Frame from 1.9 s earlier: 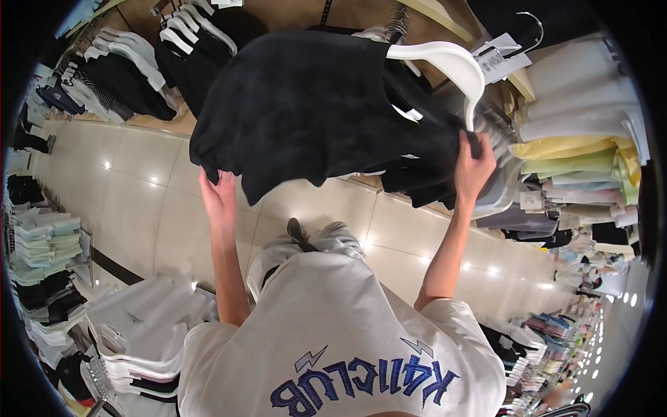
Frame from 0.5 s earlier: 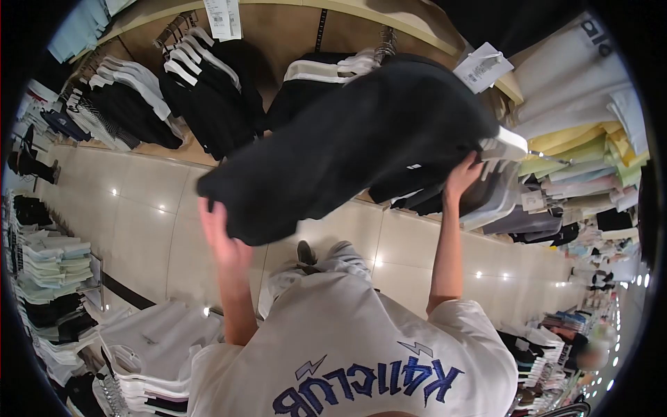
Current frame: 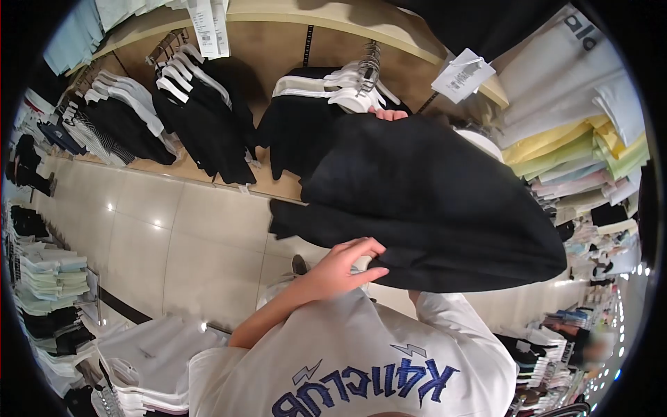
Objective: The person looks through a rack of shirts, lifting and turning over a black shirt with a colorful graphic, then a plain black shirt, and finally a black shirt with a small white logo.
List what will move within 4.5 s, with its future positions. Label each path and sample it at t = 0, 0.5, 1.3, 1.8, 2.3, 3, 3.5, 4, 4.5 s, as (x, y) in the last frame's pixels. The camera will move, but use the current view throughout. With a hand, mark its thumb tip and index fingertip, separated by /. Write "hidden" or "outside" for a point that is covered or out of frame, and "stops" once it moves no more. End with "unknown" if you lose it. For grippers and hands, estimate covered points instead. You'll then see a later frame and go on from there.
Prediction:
black long-sleeve shirt with small white logo on a white hanger: (432, 203) (451, 211) (450, 223) (446, 230) (448, 229) (449, 230) (444, 221) (438, 223) (441, 228)
left hand: (381, 273)/(380, 259) (317, 192)/(302, 166) (279, 220)/(283, 222) (266, 211)/(277, 206) (277, 207)/(274, 201) (345, 226)/(336, 195) (328, 215)/(329, 207) (293, 202)/(310, 203) (298, 202)/(304, 207)
right hand: (413, 136)/(399, 126) (419, 146)/(405, 145) (458, 153)/(451, 159) (445, 159)/(439, 165) (439, 162)/(432, 166) (421, 163)/(414, 159) (442, 151)/(439, 149) (435, 149)/(429, 154) (416, 161)/(409, 164)

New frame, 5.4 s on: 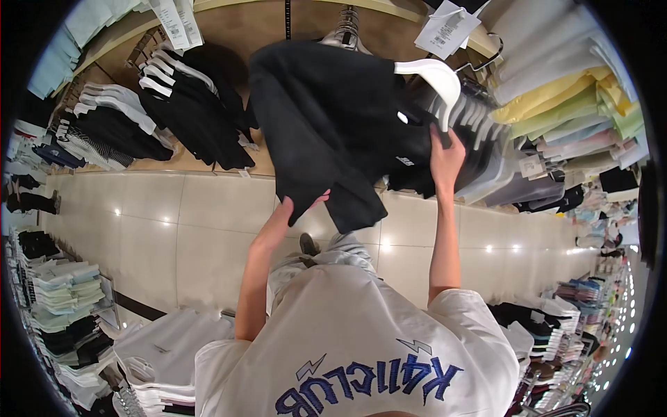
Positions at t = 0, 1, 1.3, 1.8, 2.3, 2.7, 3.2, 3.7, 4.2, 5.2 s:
black long-sleeve shirt with small white logo on a white hanger: (344, 125) (340, 149) (330, 173) (299, 164) (275, 137) (256, 145) (257, 152) (265, 149) (275, 152) (292, 156)
left hand: (284, 188)/(307, 183) (220, 173)/(197, 171) (286, 151)/(264, 135) (243, 140)/(215, 141) (141, 114)/(134, 116) (133, 118)/(121, 137) (139, 117)/(135, 133) (147, 113)/(140, 130) (155, 108)/(148, 127) (197, 98)/(182, 103)
right hand: (435, 127)/(438, 127) (446, 135)/(458, 140) (397, 147)/(407, 145) (374, 163)/(402, 131) (326, 179)/(334, 159) (343, 192)/(344, 177) (361, 192)/(354, 186) (370, 193)/(361, 192) (362, 212)/(364, 193) (378, 200)/(383, 191)

